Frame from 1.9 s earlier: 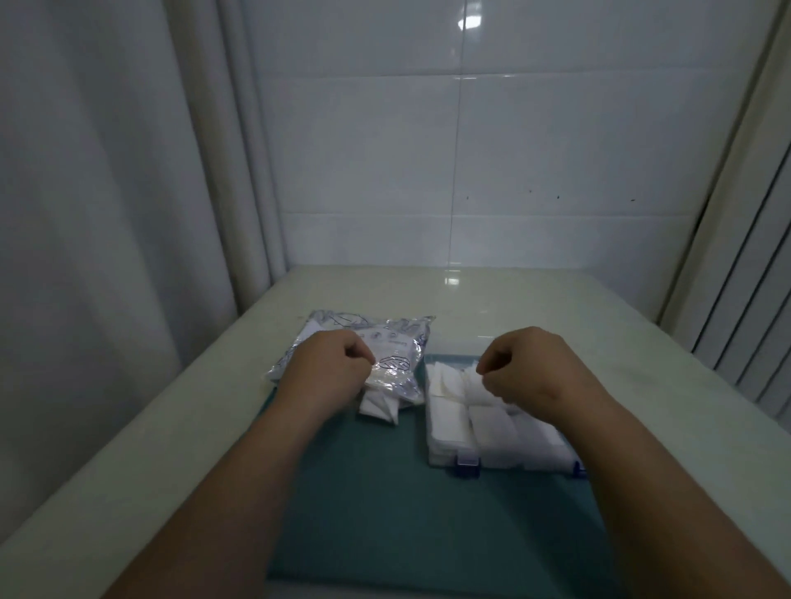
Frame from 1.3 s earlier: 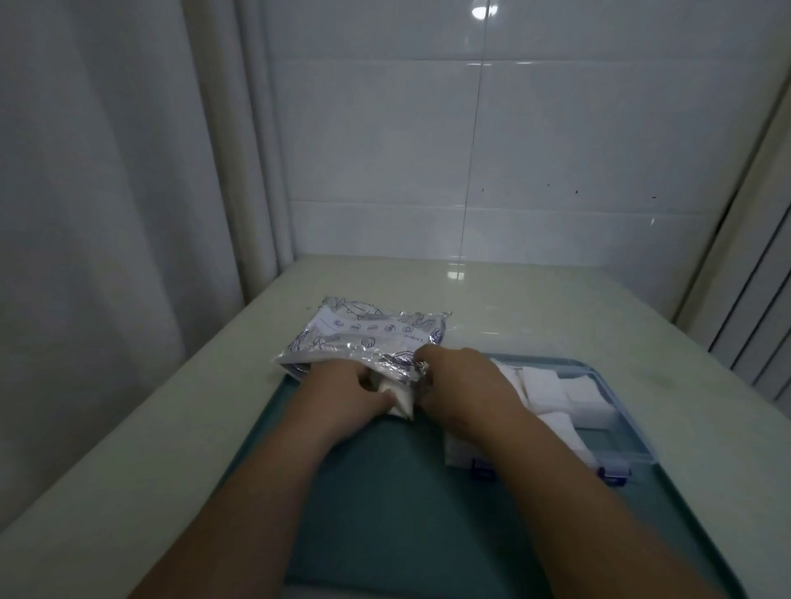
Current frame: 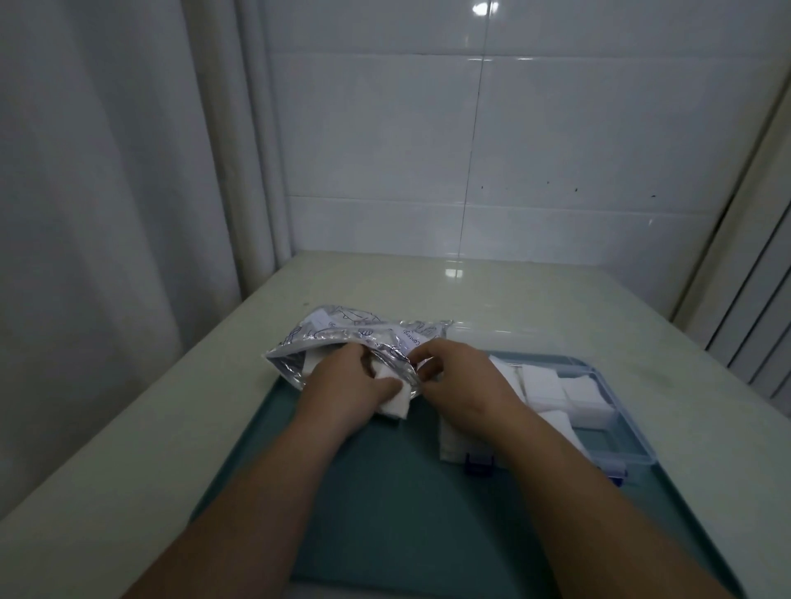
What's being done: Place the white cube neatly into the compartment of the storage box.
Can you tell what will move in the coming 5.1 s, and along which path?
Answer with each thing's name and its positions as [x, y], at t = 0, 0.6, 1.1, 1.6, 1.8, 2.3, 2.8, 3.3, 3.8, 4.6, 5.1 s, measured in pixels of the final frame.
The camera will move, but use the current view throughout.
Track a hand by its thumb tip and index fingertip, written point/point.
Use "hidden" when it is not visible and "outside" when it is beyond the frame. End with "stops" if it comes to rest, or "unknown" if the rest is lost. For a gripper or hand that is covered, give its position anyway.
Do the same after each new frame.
silver foil bag: [356, 335] [361, 336] [337, 356] stops
thin stack of white cotton pads: [391, 390] [384, 383] [394, 362] [458, 340] [471, 329] [454, 325] [461, 330] [483, 338] [591, 385] [627, 436] [620, 446]
left hand: [393, 378]/[376, 363] [374, 376]/[369, 380] [389, 367]/[396, 353] [437, 345]/[437, 338] [425, 351]/[426, 339] [430, 343]/[425, 331] [436, 346]/[440, 329] [466, 336]/[442, 319] [561, 377]/[558, 375] [598, 423]/[601, 412] [604, 429]/[587, 400]
right hand: [428, 380]/[404, 361] [433, 378]/[409, 360] [457, 331]/[440, 331] [479, 351]/[489, 322] [493, 334]/[495, 309] [473, 331]/[461, 318] [470, 329]/[480, 315] [492, 329]/[501, 328] [582, 372]/[590, 370] [612, 417]/[607, 412] [617, 440]/[595, 414]

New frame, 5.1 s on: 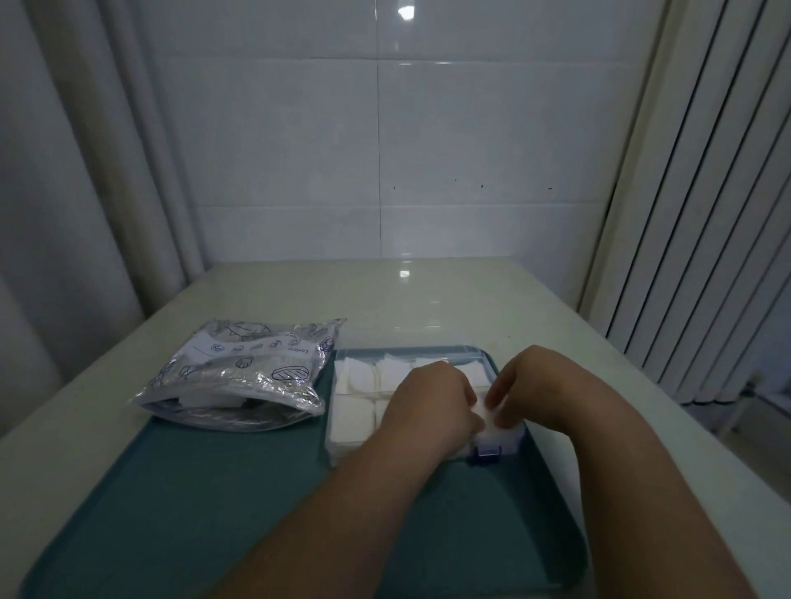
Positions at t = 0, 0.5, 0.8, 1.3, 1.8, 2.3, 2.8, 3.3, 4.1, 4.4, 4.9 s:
silver foil bag: [246, 373] [246, 373] [246, 373] [246, 373] [263, 369] [253, 345] [245, 323] [242, 306] [238, 326] [232, 337] [227, 364]
thick stack of white cotton pads: hidden hidden hidden hidden hidden [119, 426] [110, 439] [112, 469] stops
left hand: [483, 412]/[473, 386] [483, 414]/[468, 405] [453, 364]/[454, 354] [317, 347]/[320, 341] [207, 359]/[191, 338] [187, 339]/[191, 358] [197, 339]/[185, 327] [195, 313]/[194, 317] [194, 350]/[177, 333] [176, 362]/[178, 349] [200, 354]/[201, 343]
right hand: [496, 420]/[482, 397] [490, 410]/[492, 390] [484, 368]/[476, 365] [359, 347]/[358, 339] [289, 368]/[299, 351] [306, 371]/[291, 370] [295, 349]/[321, 309] [319, 326]/[328, 354] [325, 352]/[320, 336] [315, 343]/[310, 334] [305, 357]/[304, 349]

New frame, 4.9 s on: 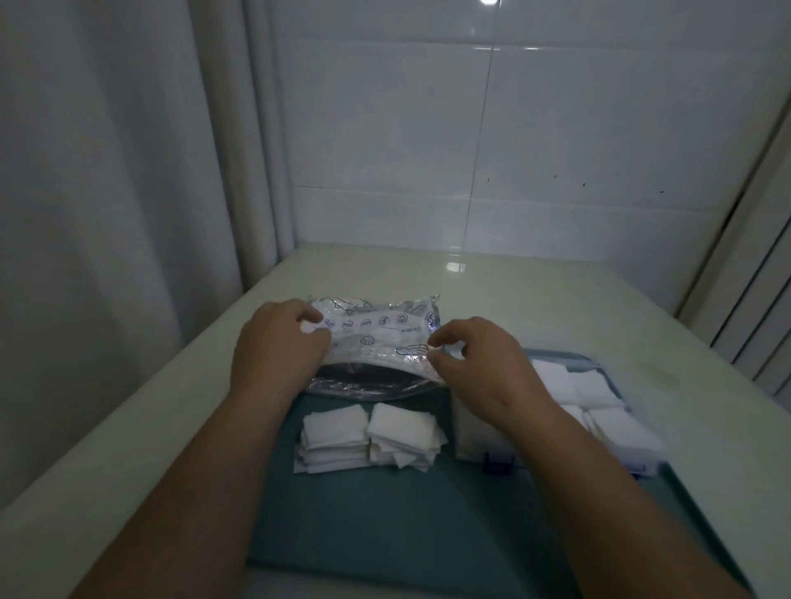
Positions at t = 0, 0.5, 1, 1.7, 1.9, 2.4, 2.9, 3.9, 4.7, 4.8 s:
silver foil bag: [372, 343] [350, 340] stops
thick stack of white cotton pads: [404, 436] [398, 445] [400, 427] [448, 338] [462, 320] [447, 323] [435, 323] [440, 347] [447, 351] [445, 354]
left hand: [324, 329]/[324, 318] [363, 330]/[364, 338] [361, 329]/[364, 336] [384, 294]/[386, 293] [420, 285]/[406, 283] [453, 323]/[442, 304] [453, 306]/[442, 294] [445, 301]/[470, 316] [454, 307]/[478, 328] [462, 333]/[472, 327]
right hand: [429, 345]/[424, 336] [388, 444]/[400, 422] [388, 458]/[391, 391] [432, 351]/[457, 318] [463, 332]/[474, 300] [444, 338]/[459, 315] [442, 347]/[439, 319] [434, 373]/[448, 342] [435, 359]/[457, 332] [433, 369]/[453, 337]

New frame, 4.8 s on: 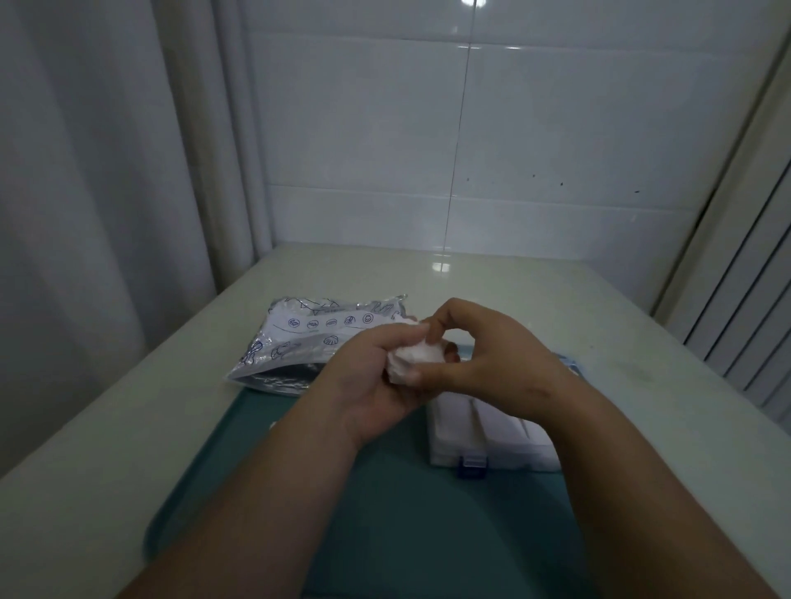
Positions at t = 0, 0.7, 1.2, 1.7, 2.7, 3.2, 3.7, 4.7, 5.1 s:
thick stack of white cotton pads: [415, 357] [424, 378] [447, 350] [450, 384] [452, 365] [452, 371] [453, 375] [430, 332] [417, 346]
left hand: [433, 334]/[445, 328] [434, 400]/[440, 305] [426, 352]/[434, 330] [426, 340]/[441, 351] [404, 325]/[431, 320] [429, 340]/[440, 325] [432, 336]/[455, 328] [435, 291]/[449, 308] [444, 314]/[416, 294]
right hand: [402, 372]/[423, 339] [426, 378]/[433, 327] [443, 359]/[452, 336] [441, 388]/[454, 347] [450, 376]/[460, 341] [442, 392]/[453, 332] [436, 388]/[444, 344] [444, 345]/[458, 330] [434, 360]/[455, 298]

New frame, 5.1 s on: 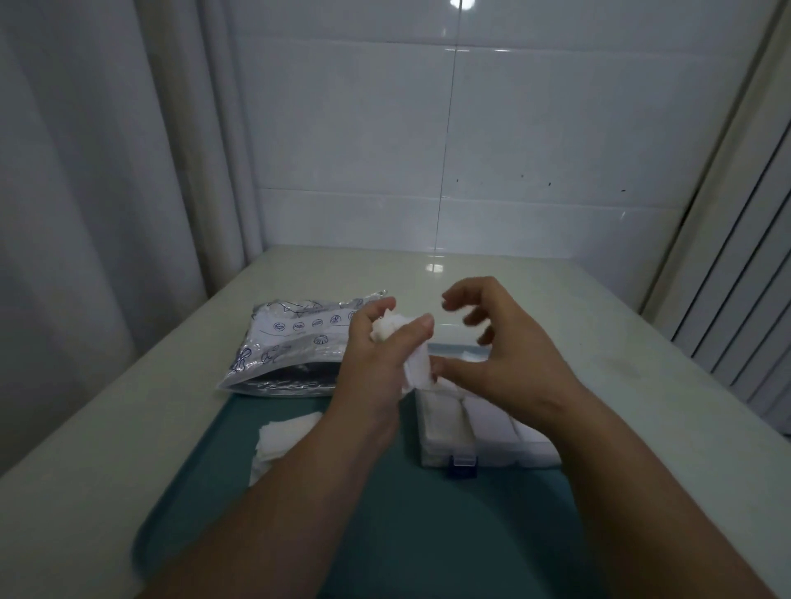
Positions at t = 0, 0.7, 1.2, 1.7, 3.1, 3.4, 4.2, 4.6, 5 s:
thick stack of white cotton pads: [405, 347] [429, 347] [432, 352] [430, 355] [436, 347] [436, 350] [436, 359] [435, 360] [437, 352]
left hand: [431, 315]/[404, 295] [388, 296]/[432, 305] [423, 301]/[450, 316] [426, 311]/[459, 319] [429, 321]/[443, 301] [434, 355]/[442, 300] [444, 337]/[445, 306] [454, 351]/[445, 308] [438, 326]/[447, 317]
right hand: [421, 361]/[441, 299] [401, 394]/[427, 276] [399, 408]/[424, 283] [402, 406]/[424, 278] [404, 398]/[434, 270] [407, 400]/[431, 272] [404, 408]/[426, 273] [405, 416]/[425, 272] [420, 375]/[437, 269]

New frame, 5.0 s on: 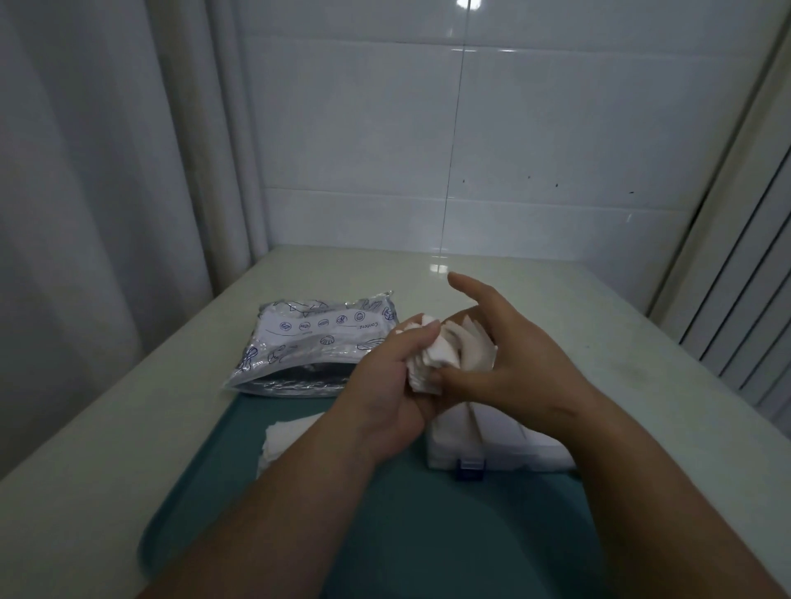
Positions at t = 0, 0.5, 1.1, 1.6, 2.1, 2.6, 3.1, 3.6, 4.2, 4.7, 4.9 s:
thick stack of white cotton pads: [445, 353] [438, 363] [435, 365] [442, 371] [422, 359] [418, 341] [423, 347] [418, 370] [427, 380] [425, 378] [419, 373]
thin stack of white cotton pads: hidden hidden hidden hidden [469, 346] [506, 352] [487, 373] [462, 414] [454, 420] stops
left hand: [447, 328]/[455, 318] [476, 362]/[466, 325] [454, 382]/[458, 315] [463, 391]/[465, 326] [436, 335]/[451, 319] [463, 349]/[451, 324] [453, 355]/[447, 338] [440, 405]/[433, 375] [438, 407]/[443, 375] [435, 409]/[439, 382] [426, 400]/[435, 384]
right hand: [428, 377]/[446, 270] [408, 438]/[427, 280] [446, 378]/[442, 301] [446, 370]/[451, 343] [463, 346]/[471, 335] [503, 347]/[495, 327] [485, 362]/[492, 346] [458, 402]/[475, 384] [450, 409]/[463, 408] [463, 432]/[455, 408] [455, 411]/[456, 405]

